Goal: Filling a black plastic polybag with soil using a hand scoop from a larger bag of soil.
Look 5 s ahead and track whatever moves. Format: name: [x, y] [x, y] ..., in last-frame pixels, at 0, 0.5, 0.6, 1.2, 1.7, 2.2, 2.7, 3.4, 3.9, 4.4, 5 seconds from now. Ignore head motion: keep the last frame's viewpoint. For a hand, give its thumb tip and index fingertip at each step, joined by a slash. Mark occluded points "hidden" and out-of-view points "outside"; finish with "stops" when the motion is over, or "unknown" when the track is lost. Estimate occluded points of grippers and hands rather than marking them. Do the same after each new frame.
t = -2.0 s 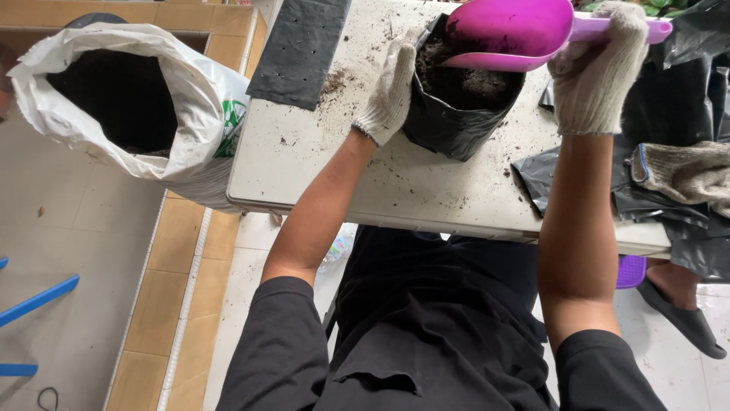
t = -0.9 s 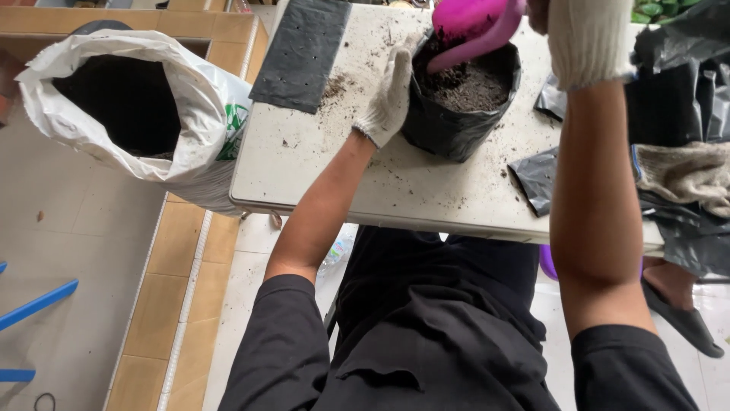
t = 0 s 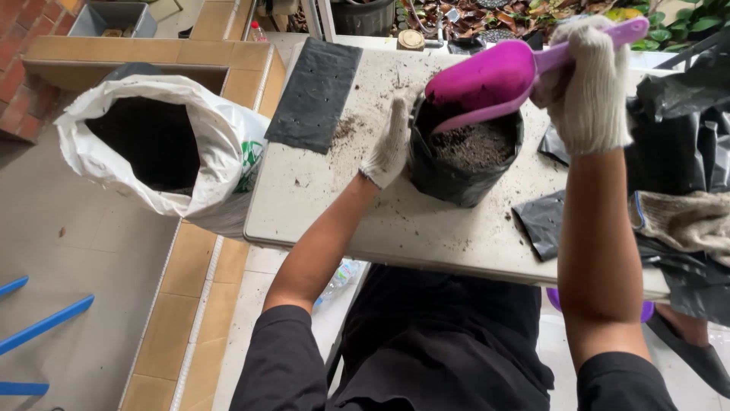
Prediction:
purple plastic hand scoop: [502, 80] [527, 73] [531, 70] [501, 90] [530, 95] [512, 119] [515, 120] [512, 118] [496, 126] stops
left hand: [396, 100]/[434, 79] [403, 134]/[401, 105] [406, 121]/[411, 96] [401, 102]/[421, 88] [403, 107]/[422, 90] [407, 121]/[401, 99] [403, 125]/[404, 103] [406, 131]/[417, 107] [409, 122]/[410, 101] [405, 121]/[417, 101] [404, 119]/[433, 103]
right hand: [570, 33]/[562, 61] [581, 53]/[563, 77] [613, 41]/[587, 70] [556, 55]/[547, 77] [596, 91]/[587, 111] [574, 117]/[571, 132] [546, 127]/[546, 137] [562, 131]/[564, 139] [545, 129]/[550, 134] [563, 119]/[557, 133] [553, 126]/[549, 135]

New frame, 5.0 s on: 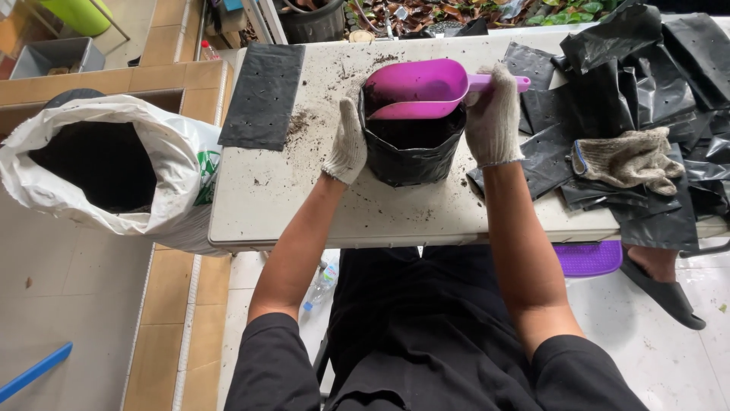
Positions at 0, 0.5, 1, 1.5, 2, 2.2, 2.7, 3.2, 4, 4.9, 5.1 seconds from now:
purple plastic hand scoop: [433, 89] [440, 83] [442, 66] [443, 63] [436, 83] [436, 84] [440, 87] [436, 85] [436, 83] [440, 77] [436, 63]
left hand: [342, 99]/[372, 83] [342, 98]/[374, 81] [343, 102]/[363, 90] [339, 96]/[350, 79] [346, 101]/[354, 85] [354, 114]/[343, 94] [351, 106]/[343, 89] [354, 117]/[347, 90] [385, 138]/[357, 82] [347, 107]/[349, 82] [353, 108]/[345, 85]
right hand: [481, 85]/[478, 93] [483, 80]/[486, 85] [495, 81]/[482, 76] [473, 65]/[480, 79] [474, 73]/[482, 74] [491, 68]/[490, 85] [490, 73]/[491, 86] [485, 88]/[482, 87] [481, 73]/[484, 66] [502, 75]/[491, 103] [507, 67]/[492, 92]

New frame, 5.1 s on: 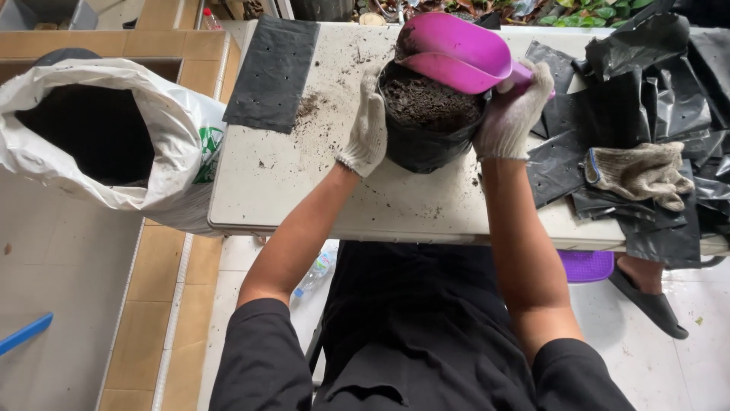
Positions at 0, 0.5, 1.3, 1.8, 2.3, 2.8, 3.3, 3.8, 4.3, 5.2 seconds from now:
purple plastic hand scoop: [464, 55] [459, 77] [468, 71] [471, 60] [463, 74] [459, 80] [463, 71] [469, 81] stops
left hand: [372, 95]/[362, 69] [364, 117]/[365, 94] [363, 113]/[367, 90] [371, 112]/[370, 86] [366, 86]/[387, 70] [385, 115]/[372, 57] [422, 142]/[391, 70] [418, 142]/[387, 61] [422, 140]/[376, 63] [423, 142]/[373, 66]
right hand: [538, 65]/[519, 91] [508, 68]/[512, 81] [502, 78]/[507, 80] [513, 72]/[515, 83] [521, 56]/[521, 84] [513, 62]/[518, 82] [524, 69]/[521, 84] [526, 79]/[524, 71] [520, 65]/[526, 82] [527, 63]/[528, 90]

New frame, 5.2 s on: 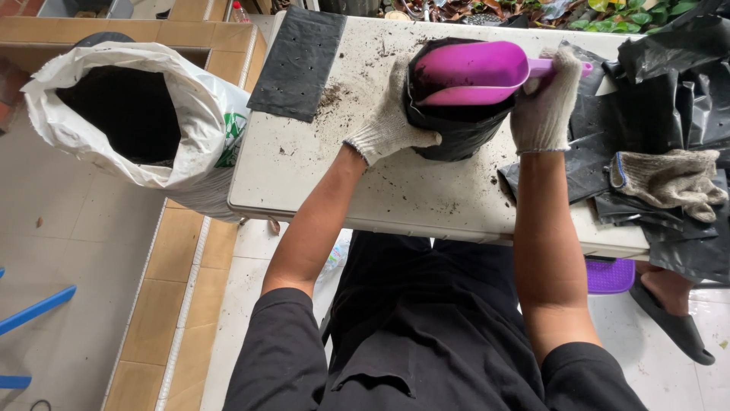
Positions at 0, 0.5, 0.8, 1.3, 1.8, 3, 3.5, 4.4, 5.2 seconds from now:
left hand: [442, 138]/[396, 60] [392, 71]/[400, 51] [371, 71]/[413, 65] [375, 71]/[419, 67] [376, 71]/[412, 65] [421, 110]/[402, 55] [417, 113]/[396, 53] [402, 106]/[393, 74] [420, 107]/[401, 65]
right hand: [554, 60]/[553, 88] [530, 76]/[544, 80] [544, 69]/[554, 88] [556, 61]/[557, 87] [551, 62]/[552, 92] [532, 82]/[540, 75] [535, 80]/[539, 77] [545, 74]/[540, 79] [536, 71]/[552, 74]

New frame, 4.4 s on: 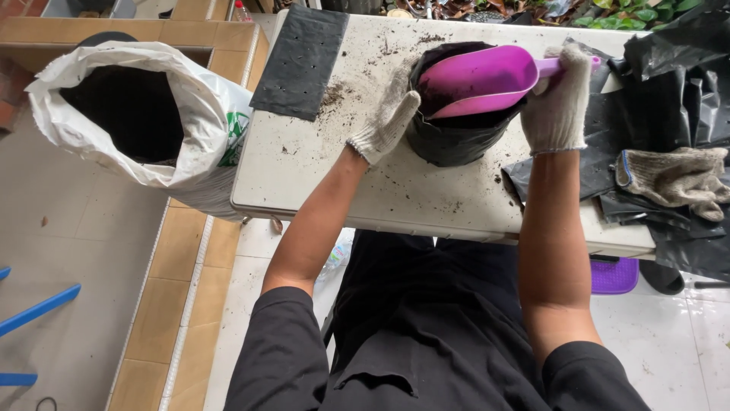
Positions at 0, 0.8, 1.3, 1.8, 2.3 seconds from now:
purple plastic hand scoop: [496, 80] [502, 80] [495, 77] [495, 71] [429, 35]
left hand: [405, 104]/[395, 71] [423, 105]/[404, 62] [423, 123]/[407, 58] [438, 135]/[409, 55] [346, 132]/[328, 84]
right hand: [550, 71]/[545, 75] [541, 68]/[558, 71] [545, 63]/[547, 82] [550, 55]/[552, 80] [510, 15]/[496, 20]

